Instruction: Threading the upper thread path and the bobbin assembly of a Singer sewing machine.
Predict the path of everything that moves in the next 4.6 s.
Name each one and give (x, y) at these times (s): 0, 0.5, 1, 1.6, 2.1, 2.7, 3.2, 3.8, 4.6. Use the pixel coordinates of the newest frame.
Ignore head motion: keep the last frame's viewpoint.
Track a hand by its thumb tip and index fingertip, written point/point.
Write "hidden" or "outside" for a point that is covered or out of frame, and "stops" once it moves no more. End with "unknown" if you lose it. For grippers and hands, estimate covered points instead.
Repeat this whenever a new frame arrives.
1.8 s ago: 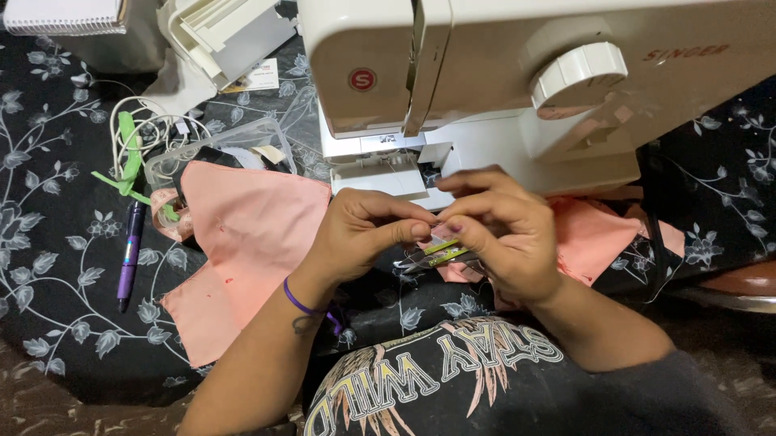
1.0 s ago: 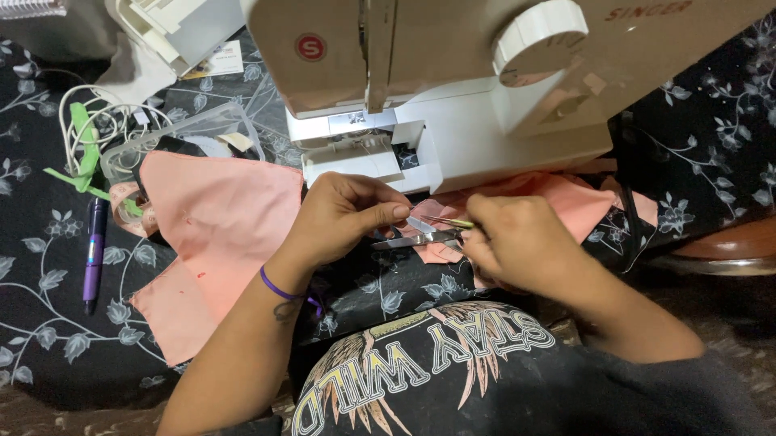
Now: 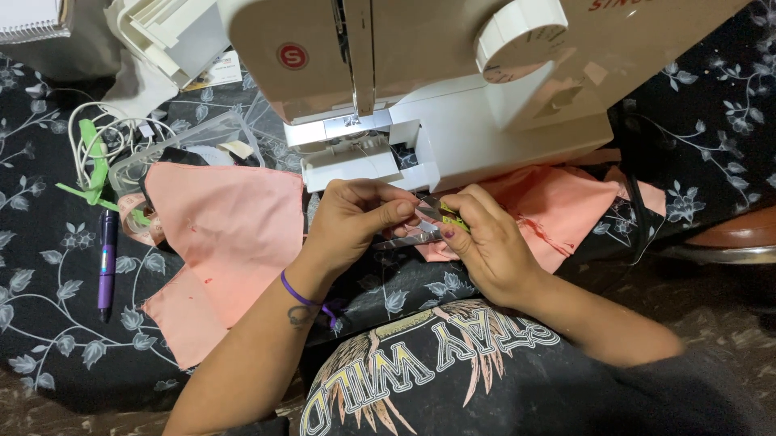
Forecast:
yellow-green thread snips: (449, 217) (455, 210) (442, 221) (409, 215) (409, 215) (409, 215) hidden hidden hidden
left hand: (416, 206)/(417, 201) (415, 204)/(415, 199) (415, 204)/(414, 196) (419, 205)/(419, 193) (409, 204)/(412, 191) (361, 162)/(362, 145) (311, 141)/(308, 134) (320, 142)/(319, 139) (321, 143)/(320, 139)
right hand: (449, 222)/(437, 208) (457, 217)/(446, 203) (439, 228)/(437, 208) (449, 181)/(441, 168) (415, 218)/(401, 175) (378, 169)/(374, 166) (357, 119)/(362, 126) (389, 123)/(388, 143) (392, 126)/(393, 142)

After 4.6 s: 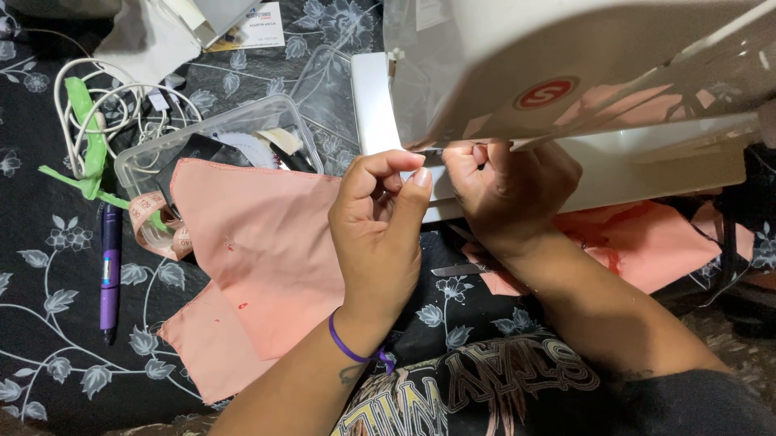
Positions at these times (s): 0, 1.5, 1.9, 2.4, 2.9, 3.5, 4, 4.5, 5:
left hand: (426, 172)/(419, 163) (424, 129)/(413, 129) (409, 126)/(419, 105) (370, 107)/(386, 98) (183, 115)/(174, 100) outside (232, 144)/(207, 134) (439, 126)/(430, 120) (438, 131)/(427, 127)
right hand: (494, 144)/(496, 167) (485, 130)/(492, 160) (477, 129)/(489, 165) (461, 150)/(485, 175) (468, 183)/(469, 178) (477, 188)/(475, 182) (464, 140)/(494, 154) (484, 108)/(507, 141) (487, 116)/(498, 148)

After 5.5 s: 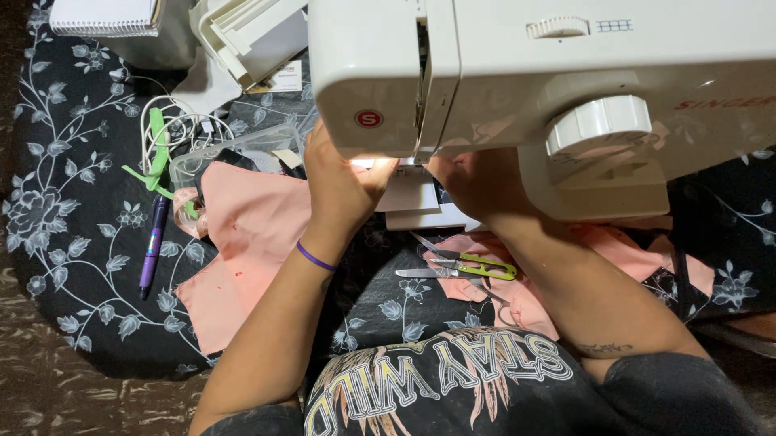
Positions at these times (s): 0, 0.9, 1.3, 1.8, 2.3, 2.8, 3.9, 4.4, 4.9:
left hand: (396, 145)/(382, 138) (392, 162)/(380, 150) (397, 162)/(385, 153) (398, 149)/(381, 141) (390, 145)/(377, 143) (388, 154)/(380, 152) (394, 156)/(387, 159) (399, 155)/(381, 151) (388, 156)/(371, 158)
right hand: (444, 152)/(448, 177) (447, 163)/(454, 182) (449, 165)/(458, 184) (448, 168)/(453, 185) (447, 169)/(453, 182) (437, 160)/(446, 177) (430, 152)/(450, 164) (443, 157)/(460, 177) (435, 161)/(449, 176)

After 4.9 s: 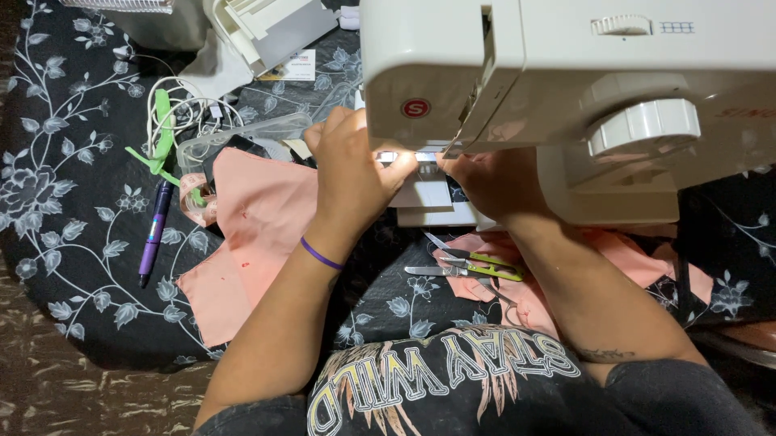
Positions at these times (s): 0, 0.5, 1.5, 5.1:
left hand: (408, 151)/(391, 151) (385, 151)/(376, 133) (399, 142)/(389, 139) (319, 103)/(321, 111)

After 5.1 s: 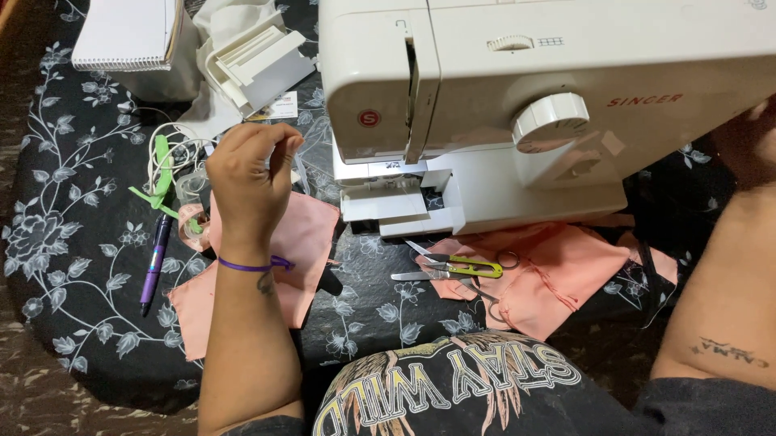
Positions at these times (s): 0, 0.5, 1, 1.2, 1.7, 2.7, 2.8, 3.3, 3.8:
white hinged bobbin cover: (383, 207) (383, 207) (383, 207) (383, 207) (383, 207) (383, 207) (383, 207) (383, 207) (360, 177)
left hand: (296, 130)/(299, 137) (287, 123)/(290, 130) (294, 128)/(294, 134) (296, 128)/(298, 133) (305, 136)/(303, 139) (370, 184)/(361, 180) (389, 196)/(372, 173) (383, 170)/(378, 168) (315, 143)/(310, 139)

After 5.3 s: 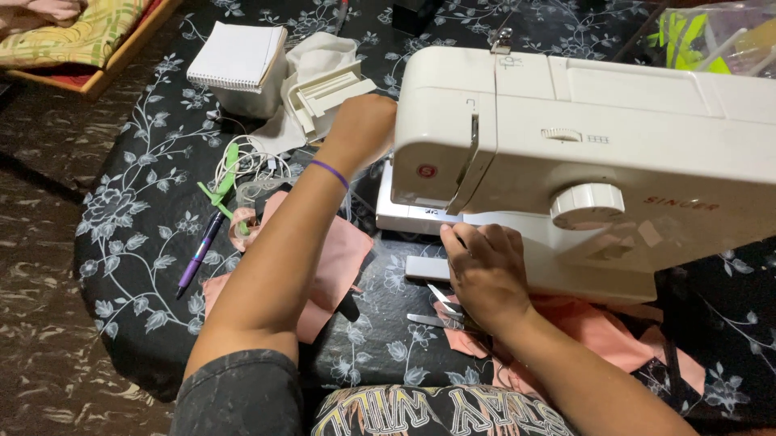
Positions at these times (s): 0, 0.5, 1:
left hand: (393, 123)/(388, 132) (311, 94)/(310, 74) (331, 134)/(310, 92)

